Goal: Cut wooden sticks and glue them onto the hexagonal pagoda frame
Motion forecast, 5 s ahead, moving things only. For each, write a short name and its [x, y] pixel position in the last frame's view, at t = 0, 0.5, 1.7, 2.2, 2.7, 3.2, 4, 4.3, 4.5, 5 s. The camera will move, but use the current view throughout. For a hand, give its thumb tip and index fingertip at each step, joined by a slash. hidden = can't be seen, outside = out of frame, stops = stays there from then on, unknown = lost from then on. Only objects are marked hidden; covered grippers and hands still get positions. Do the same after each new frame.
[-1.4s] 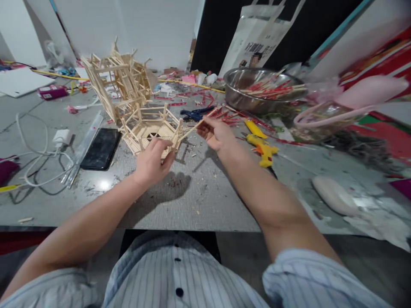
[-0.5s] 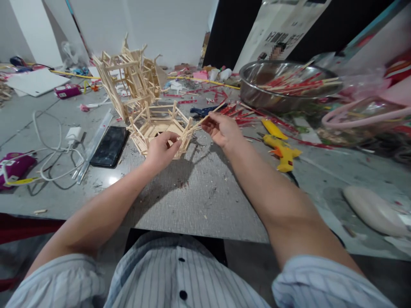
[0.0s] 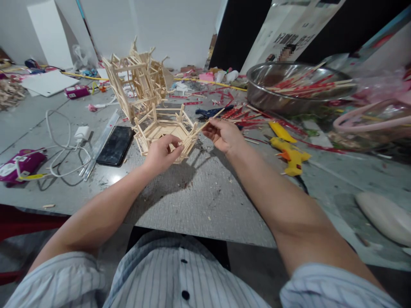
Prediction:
long wooden stick: [202, 127] [202, 127] [204, 123] [203, 121] [200, 120] [200, 120] [205, 118] [219, 116] [221, 114] [214, 116]
right hand: [209, 119]/[210, 121] [209, 120]/[210, 122] [209, 118]/[210, 120] [202, 121]/[202, 121] [197, 122]/[199, 122] [197, 122]/[197, 123] [200, 121]/[202, 122] [209, 117]/[211, 117] [207, 114]/[207, 115] [202, 114]/[199, 117]

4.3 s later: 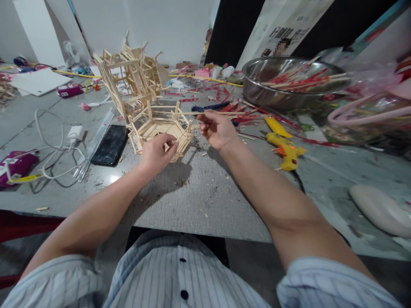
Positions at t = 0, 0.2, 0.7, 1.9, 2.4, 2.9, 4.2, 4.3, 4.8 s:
long wooden stick: [214, 113] [216, 111] [209, 113] [222, 133] [221, 138] [215, 139] [212, 139] [212, 139] [219, 124]
left hand: [174, 145]/[175, 143] [174, 144]/[175, 143] [175, 145]/[174, 140] [202, 165]/[202, 163] [191, 157]/[188, 160] [186, 156]/[182, 159] [183, 154]/[182, 156] [183, 154]/[182, 156] [174, 148]/[172, 138]
right hand: [204, 115]/[206, 114] [202, 111]/[202, 112] [197, 111]/[194, 115] [220, 122]/[218, 135] [214, 133]/[212, 139] [207, 139]/[208, 142] [211, 136]/[213, 139] [211, 136]/[213, 138] [220, 120]/[221, 124]

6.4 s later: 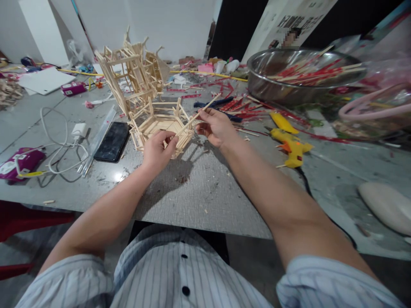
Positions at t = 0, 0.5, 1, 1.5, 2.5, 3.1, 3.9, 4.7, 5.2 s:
wooden pagoda model with pointed roof: [131, 75] [131, 75] [131, 75] [131, 75] [131, 75] [131, 75] [131, 74] [107, 67] [116, 71]
left hand: [174, 138]/[176, 138] [175, 139]/[178, 133] [174, 139]/[179, 133] [174, 139]/[179, 135] [174, 139]/[179, 134] [165, 127]/[167, 117] [137, 102]/[138, 96] [107, 90]/[105, 95] [112, 95]/[117, 100]

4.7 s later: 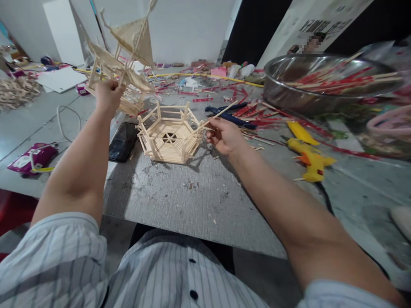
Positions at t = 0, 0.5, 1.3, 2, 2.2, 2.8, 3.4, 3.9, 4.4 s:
long wooden stick: [213, 119] [214, 119] [213, 122] [214, 122] [214, 122] [216, 121] [216, 122] [219, 119] [223, 114]
wooden pagoda model with pointed roof: [122, 67] [130, 71] [137, 77] [136, 72] [137, 72] [137, 72] [137, 72] [141, 75] [141, 72]
left hand: [120, 90]/[118, 95] [124, 95]/[129, 100] [134, 95]/[137, 105] [127, 80]/[140, 98] [126, 79]/[140, 98] [127, 75]/[142, 96] [127, 77]/[140, 99] [130, 88]/[136, 103] unknown
right hand: [208, 121]/[210, 122] [208, 122]/[211, 123] [208, 122]/[211, 125] [208, 123]/[212, 125] [209, 123]/[212, 124] [210, 124]/[212, 124] [211, 124]/[212, 124] [214, 120]/[214, 122] [224, 112]/[223, 115]

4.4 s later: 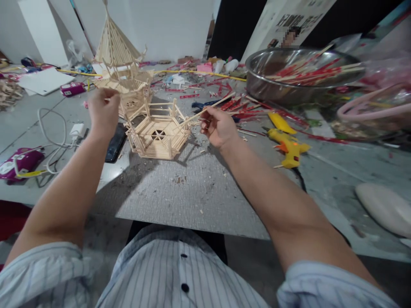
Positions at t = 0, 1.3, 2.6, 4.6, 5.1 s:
long wooden stick: [205, 110] [211, 111] [207, 113] [202, 130] [200, 130]
yellow glue gun: [290, 147] [290, 147] [290, 147] hidden [288, 135]

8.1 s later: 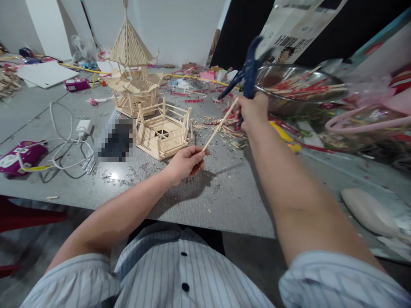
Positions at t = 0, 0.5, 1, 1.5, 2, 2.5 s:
long wooden stick: [219, 127] [215, 130] [209, 133] [198, 133] [193, 135] [193, 136]
blue-handled cutters: [249, 75] [263, 104] [257, 109] [248, 113] [244, 115] [241, 115]
left hand: [203, 151]/[208, 155] [194, 149]/[194, 149] [183, 146]/[186, 141] [163, 149]/[159, 135] [164, 148]/[162, 145] [162, 147]/[161, 146]
right hand: [234, 98]/[237, 99] [240, 115]/[236, 117] [227, 124]/[233, 125] [221, 128]/[225, 128] [219, 130]/[225, 128] [217, 129]/[223, 128]

